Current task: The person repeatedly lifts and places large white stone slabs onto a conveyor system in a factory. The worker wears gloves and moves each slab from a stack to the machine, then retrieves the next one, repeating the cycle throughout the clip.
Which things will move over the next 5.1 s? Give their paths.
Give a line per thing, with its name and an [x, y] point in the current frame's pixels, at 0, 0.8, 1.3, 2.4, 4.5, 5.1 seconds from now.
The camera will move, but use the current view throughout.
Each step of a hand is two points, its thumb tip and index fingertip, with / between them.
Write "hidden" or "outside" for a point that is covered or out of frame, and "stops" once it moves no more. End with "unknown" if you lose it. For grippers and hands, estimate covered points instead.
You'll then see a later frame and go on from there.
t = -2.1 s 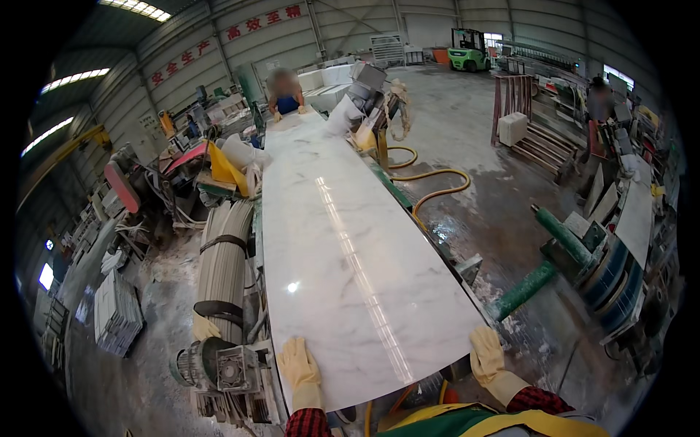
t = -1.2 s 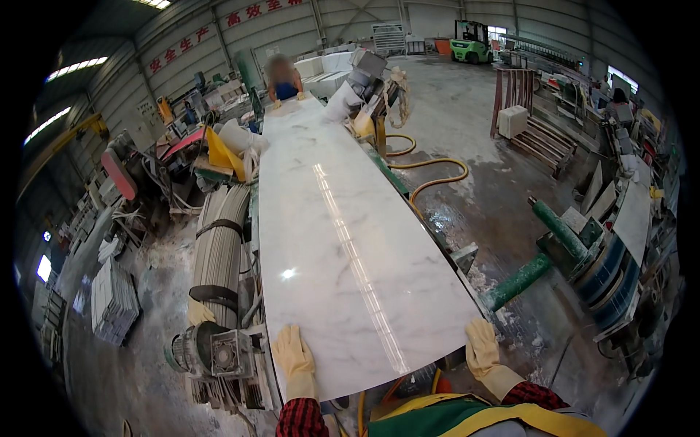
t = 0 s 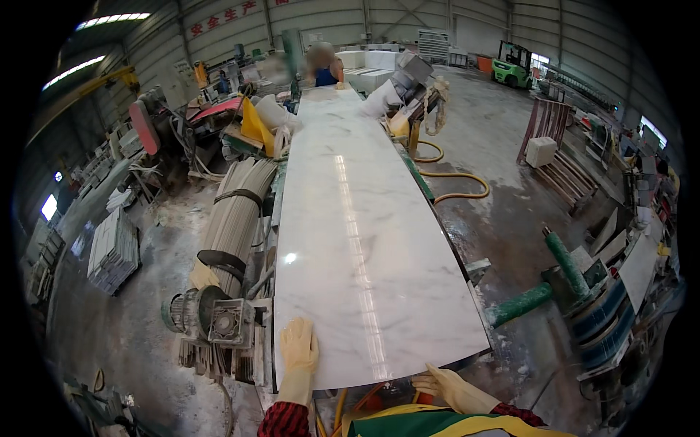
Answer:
white marble slab with faint grey veins: [377, 333] [378, 338] [377, 352] [466, 311] [613, 316] [616, 309]
left hand: [313, 337]/[309, 323] [299, 345]/[297, 332] [299, 369]/[298, 352] [372, 295]/[348, 303] [572, 314]/[564, 325] [579, 311]/[574, 321]
right hand: [427, 365]/[416, 374] [417, 366]/[408, 362] [425, 385]/[415, 386] [461, 364]/[456, 356] [598, 362]/[592, 363] [601, 359]/[594, 361]

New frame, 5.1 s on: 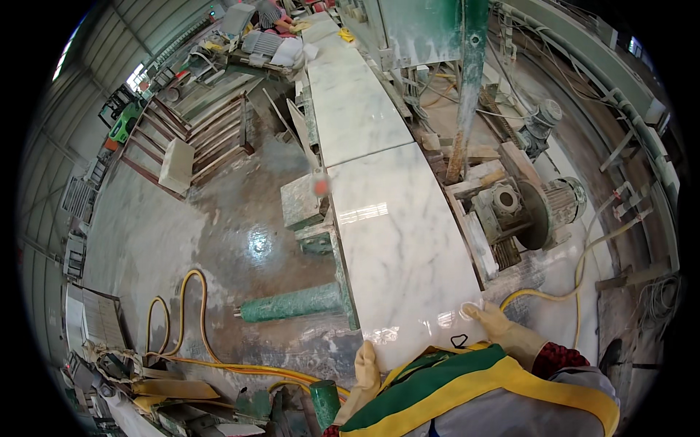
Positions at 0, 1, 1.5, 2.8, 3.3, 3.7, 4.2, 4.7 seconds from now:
white marble slab with faint grey veins: [399, 253] [403, 243] [401, 229] [391, 249] [388, 280] stops
left hand: [368, 348]/[380, 345] [361, 333]/[370, 333] [356, 327]/[366, 335] outside outside outside outside outside
right hand: [466, 306]/[460, 307] [460, 294]/[456, 296] [455, 295]/[452, 298] [378, 324]/[368, 303] [485, 273]/[477, 259] [443, 345]/[436, 332] [438, 380]/[435, 372] outside

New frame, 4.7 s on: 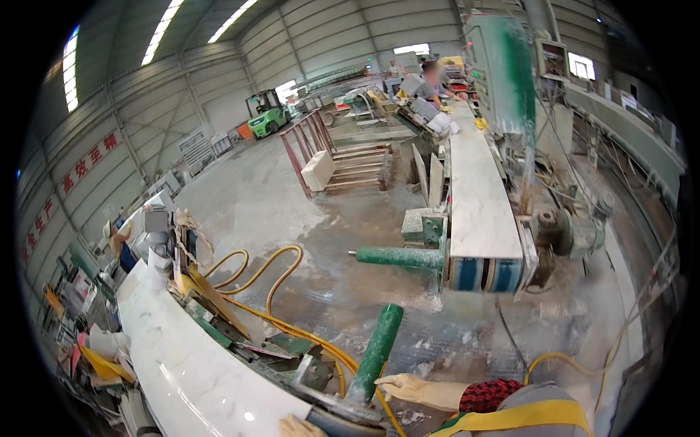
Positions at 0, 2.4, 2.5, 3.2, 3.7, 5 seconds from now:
right hand: [385, 388]/[376, 383] [307, 420]/[295, 414] [307, 421]/[294, 414] [309, 421]/[296, 415] stops

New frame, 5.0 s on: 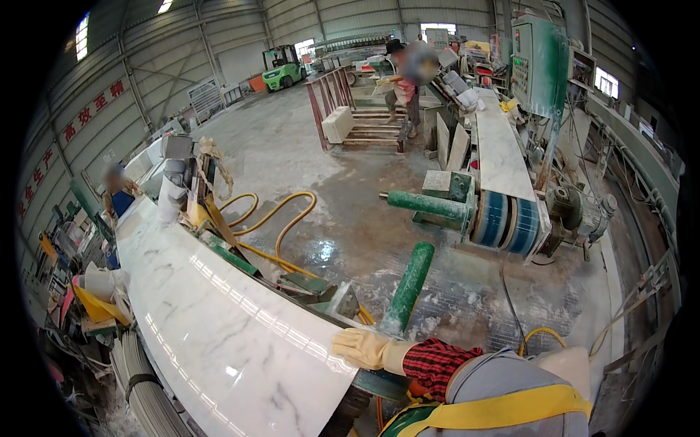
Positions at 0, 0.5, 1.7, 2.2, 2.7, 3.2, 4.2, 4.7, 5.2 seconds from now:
left hand: outside outside outside outside outside outside stops
right hand: [347, 358]/[335, 350] [349, 359]/[337, 351] [356, 359]/[343, 352] [356, 362]/[344, 354] [357, 362]/[345, 353] [363, 362]/[352, 356] [315, 343]/[303, 331] [311, 341]/[299, 327] [332, 347]/[318, 331]

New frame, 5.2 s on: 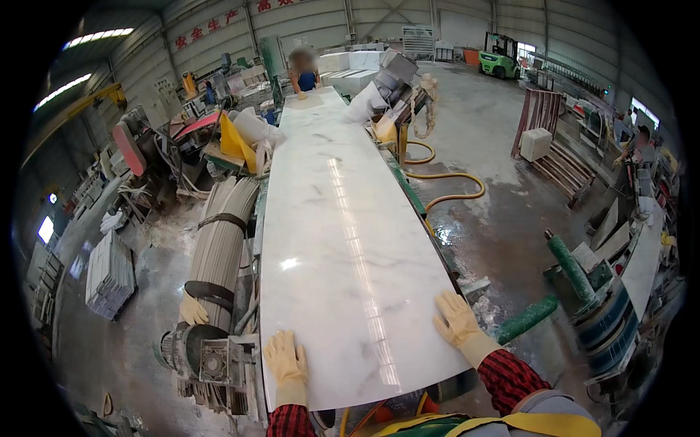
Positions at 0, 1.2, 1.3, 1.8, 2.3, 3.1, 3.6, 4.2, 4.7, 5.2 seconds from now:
white marble slab with a dark streak: [363, 344] [357, 361] [358, 362] [376, 369] [410, 361] [563, 296] [613, 331] [603, 342] [615, 329] [621, 321]
left hand: [300, 349]/[289, 333] [298, 375]/[289, 356] [297, 374]/[289, 356] [304, 383]/[298, 359] [317, 335]/[304, 331] [474, 287]/[455, 294] [570, 323]/[560, 335] [568, 334]/[554, 341] [582, 324]/[571, 331] [586, 322]/[574, 328]
right hand: [438, 319]/[440, 298] [431, 371]/[419, 372] [429, 372]/[419, 373] [430, 404]/[418, 406] [410, 405]/[398, 409] [565, 328]/[559, 321] [624, 334]/[619, 337] [596, 382]/[603, 372] [592, 387]/[587, 387] [600, 374]/[594, 378]

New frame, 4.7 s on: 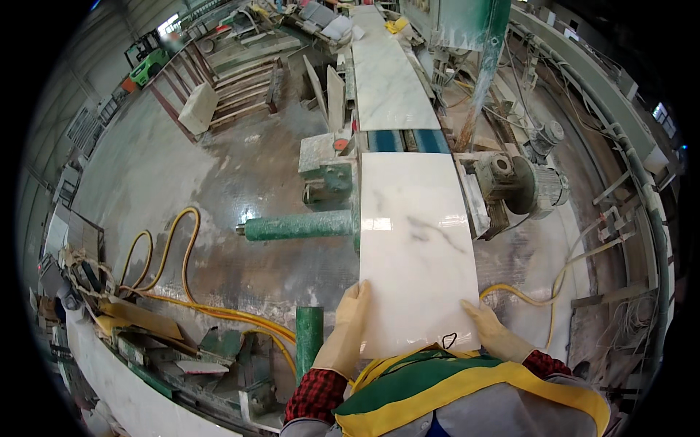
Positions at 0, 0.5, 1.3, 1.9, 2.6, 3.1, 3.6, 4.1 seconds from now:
white marble slab with a dark streak: [416, 246] [418, 210] [416, 192] [413, 185] [414, 208] [408, 216] stops
left hand: [366, 283]/[368, 288] [370, 271]/[369, 277] [371, 256]/[370, 263] [364, 260]/[371, 264] [334, 332]/[347, 329] [328, 405]/[339, 395] [332, 425]/[338, 413] outside
right hand: [463, 307]/[459, 300] [459, 267]/[457, 265] [458, 252]/[457, 251] [458, 247]/[458, 247] [393, 278]/[382, 261] [460, 250]/[451, 235] [461, 286]/[460, 271] [320, 433]/[304, 425]

